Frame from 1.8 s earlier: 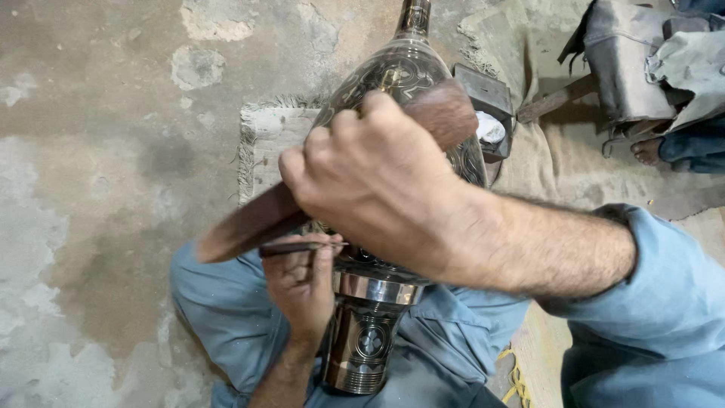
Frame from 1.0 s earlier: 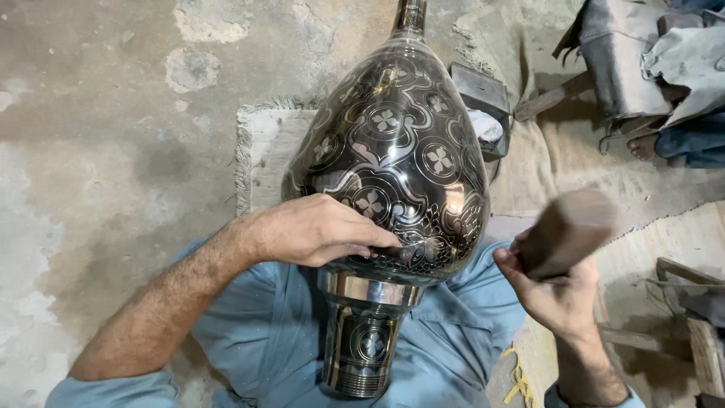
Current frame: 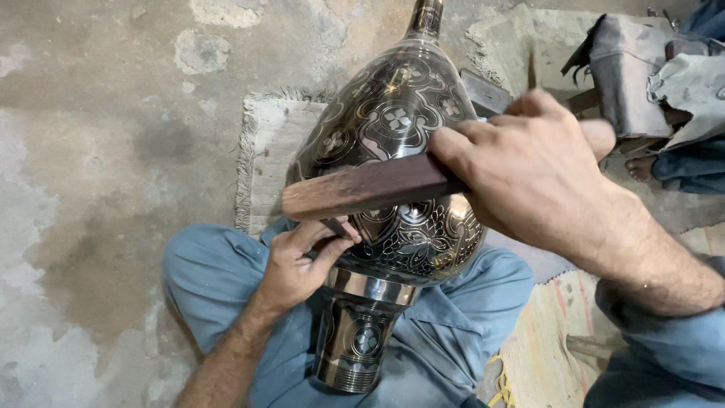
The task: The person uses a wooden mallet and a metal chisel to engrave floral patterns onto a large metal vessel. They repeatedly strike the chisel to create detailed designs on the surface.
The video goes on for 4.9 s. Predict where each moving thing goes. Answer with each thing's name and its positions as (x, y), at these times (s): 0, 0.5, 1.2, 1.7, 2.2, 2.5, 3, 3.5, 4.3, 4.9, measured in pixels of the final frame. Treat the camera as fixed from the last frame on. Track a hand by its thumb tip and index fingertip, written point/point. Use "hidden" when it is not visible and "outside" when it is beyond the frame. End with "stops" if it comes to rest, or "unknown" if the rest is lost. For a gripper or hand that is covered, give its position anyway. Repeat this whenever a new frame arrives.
wooden mallet stick: (453, 172) (299, 185) (281, 186) (245, 240) (282, 188) (257, 205) (282, 194) (329, 165) (477, 220) (515, 262)
thin metal chisel: (340, 230) (309, 255) hidden hidden (287, 262) (308, 256) (315, 244) (325, 229) (386, 238) (395, 259)
left hand: (346, 246)/(344, 221) (337, 253)/(316, 245) (337, 264)/(305, 253) (338, 261)/(303, 251) (335, 256)/(300, 244) (334, 255)/(307, 247) (338, 246)/(316, 237) (345, 238)/(333, 221) (365, 253)/(386, 230) (366, 265)/(398, 250)
right hand: (457, 172)/(459, 152) (291, 210)/(316, 172) (293, 241)/(311, 207) (285, 243)/(278, 224) (276, 194)/(294, 180) (232, 203)/(262, 178) (276, 198)/(287, 178) (321, 170)/(335, 146) (478, 243)/(486, 202) (490, 267)/(510, 232)

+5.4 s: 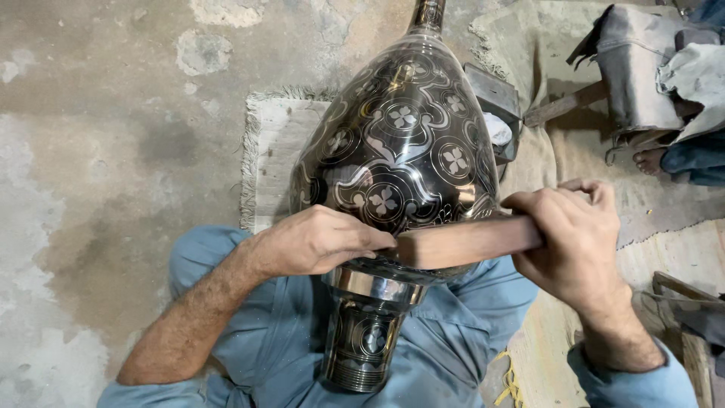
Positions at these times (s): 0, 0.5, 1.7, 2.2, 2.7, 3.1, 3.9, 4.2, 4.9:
wooden mallet stick: (515, 232) (447, 188) (461, 195) (486, 229) (510, 281) (498, 269) (541, 239) (491, 203) (286, 175)
thin metal chisel: (389, 250) hidden hidden hidden (394, 266) (390, 269) (322, 236) (316, 250) (325, 227)
left hand: (365, 258)/(386, 244) (359, 254)/(363, 235) (360, 253)/(348, 237) (349, 260)/(377, 235) (367, 278)/(395, 258) (361, 264)/(395, 260) (336, 247)/(332, 225) (337, 257)/(320, 244) (342, 267)/(320, 259)
right hand: (519, 232)/(511, 203) (467, 200)/(460, 161) (468, 220)/(461, 173) (496, 215)/(490, 191) (492, 243)/(512, 239) (495, 248)/(505, 237) (509, 246)/(532, 217) (488, 205)/(485, 189) (262, 236)/(257, 215)

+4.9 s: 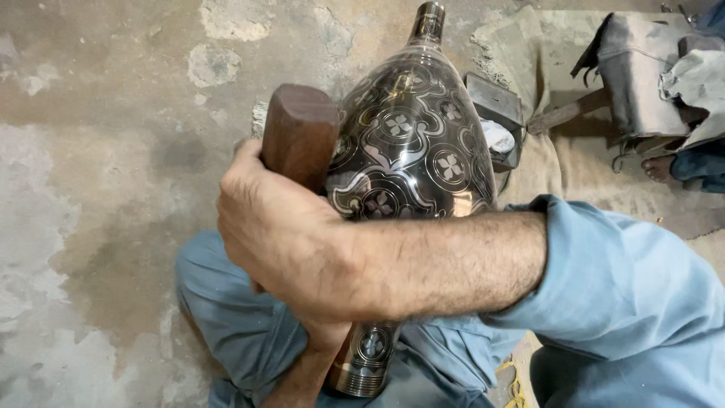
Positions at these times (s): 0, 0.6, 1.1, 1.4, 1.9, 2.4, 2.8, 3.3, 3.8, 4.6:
wooden mallet stick: (287, 181) (403, 138) (397, 131) (431, 148) (493, 184) (502, 249) (499, 207) (462, 180) (404, 152) (324, 164)
thin metal chisel: (327, 232) (334, 212) (335, 216) (347, 218) (379, 220) (369, 215) (361, 211) (360, 217) (348, 217) (326, 232)
left hand: (344, 273)/(322, 264) (349, 233)/(340, 204) (348, 234)/(338, 207) (351, 236)/(350, 204) (362, 242)/(380, 211) (359, 256)/(389, 247) (353, 233)/(371, 201) (352, 235)/(366, 216) (351, 235)/(352, 204) (347, 245)/(333, 224)
right hand: (262, 240)/(259, 219) (409, 142)/(400, 117) (418, 162)/(415, 119) (434, 160)/(425, 124) (496, 210)/(493, 171) (505, 236)/(509, 220) (502, 218)/(502, 193) (468, 200)/(469, 162) (423, 172)/(414, 134) (353, 169)/(319, 139)

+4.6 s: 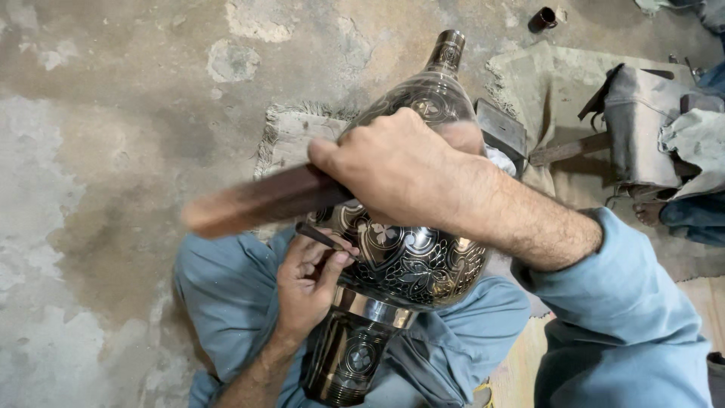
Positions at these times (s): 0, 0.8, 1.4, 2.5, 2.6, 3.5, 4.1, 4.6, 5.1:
wooden mallet stick: (334, 179) (409, 191) (498, 272) (466, 195) (466, 160) (322, 190) (324, 186) (370, 192) (413, 199)
thin metal chisel: (325, 240) (355, 244) (389, 271) (360, 239) (355, 238) (331, 253) (328, 258) (350, 252) (350, 248)
left hand: (344, 255)/(332, 233) (357, 263)/(360, 240) (372, 279)/(394, 264) (359, 259)/(367, 242) (357, 258)/(362, 235) (349, 263)/(334, 245) (346, 266)/(329, 248) (358, 265)/(357, 247) (357, 264)/(356, 243)
right hand: (361, 187)/(332, 155) (436, 211)/(417, 173) (482, 252)/(499, 233) (480, 210)/(481, 174) (464, 206)/(477, 165) (356, 176)/(330, 161) (312, 202)/(314, 187) (401, 201)/(386, 174) (440, 215)/(438, 185)

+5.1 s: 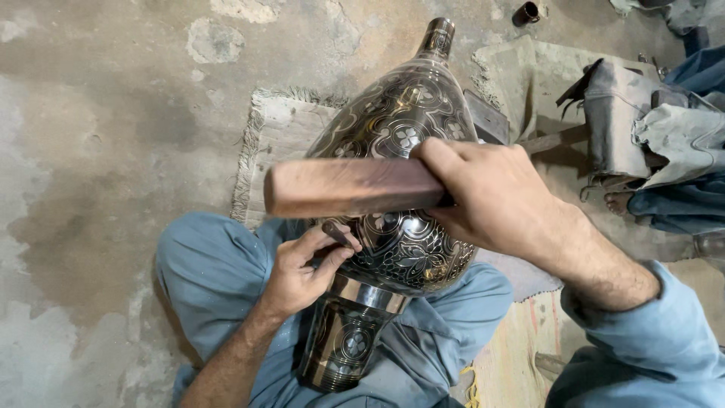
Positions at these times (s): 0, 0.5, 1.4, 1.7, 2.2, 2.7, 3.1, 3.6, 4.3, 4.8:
wooden mallet stick: (408, 185) (456, 233) (461, 203) (424, 176) (330, 182) (305, 194) (342, 177) (289, 208) (347, 190) (431, 234)
thin metal chisel: (341, 236) (336, 236) (327, 235) (321, 241) (318, 250) (312, 253) (308, 264) (314, 257) (324, 248) hidden
left hand: (347, 252)/(347, 231) (339, 272)/(363, 247) (336, 250)/(330, 225) (336, 253)/(333, 239) (335, 257)/(325, 240) (333, 258)/(315, 246) (334, 267)/(313, 255) (330, 271)/(296, 246) (341, 257)/(337, 246) (346, 280)/(351, 242)
right hand: (433, 201)/(433, 171) (454, 223)/(450, 200) (470, 217)/(461, 186) (435, 187)/(432, 160) (361, 176)/(331, 149) (313, 190)/(312, 169) (328, 203)/(341, 184) (279, 229)/(309, 212) (320, 201)/(328, 173) (446, 228)/(429, 198)

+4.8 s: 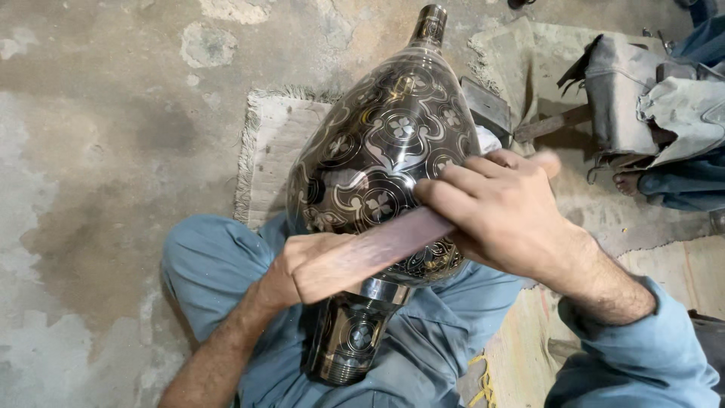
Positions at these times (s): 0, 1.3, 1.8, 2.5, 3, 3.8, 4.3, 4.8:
wooden mallet stick: (431, 223) (473, 280) (488, 302) (503, 267) (403, 221) (427, 209) (506, 310) (477, 267)
thin metal chisel: hidden (396, 260) (393, 278) (375, 248) hidden hidden (380, 271) (407, 266)
left hand: (350, 274)/(353, 236) (360, 267)/(392, 252) (354, 266)/(392, 268) (359, 254)/(379, 239) (335, 253)/(323, 237) (345, 256)/(347, 241) (348, 279)/(378, 258) (366, 261)/(403, 258)
right hand: (446, 216)/(427, 187) (470, 293)/(480, 263) (476, 273)/(492, 274) (485, 274)/(497, 248) (429, 229)/(411, 189) (415, 211)/(408, 192) (480, 255)/(497, 247) (475, 280)/(490, 257)

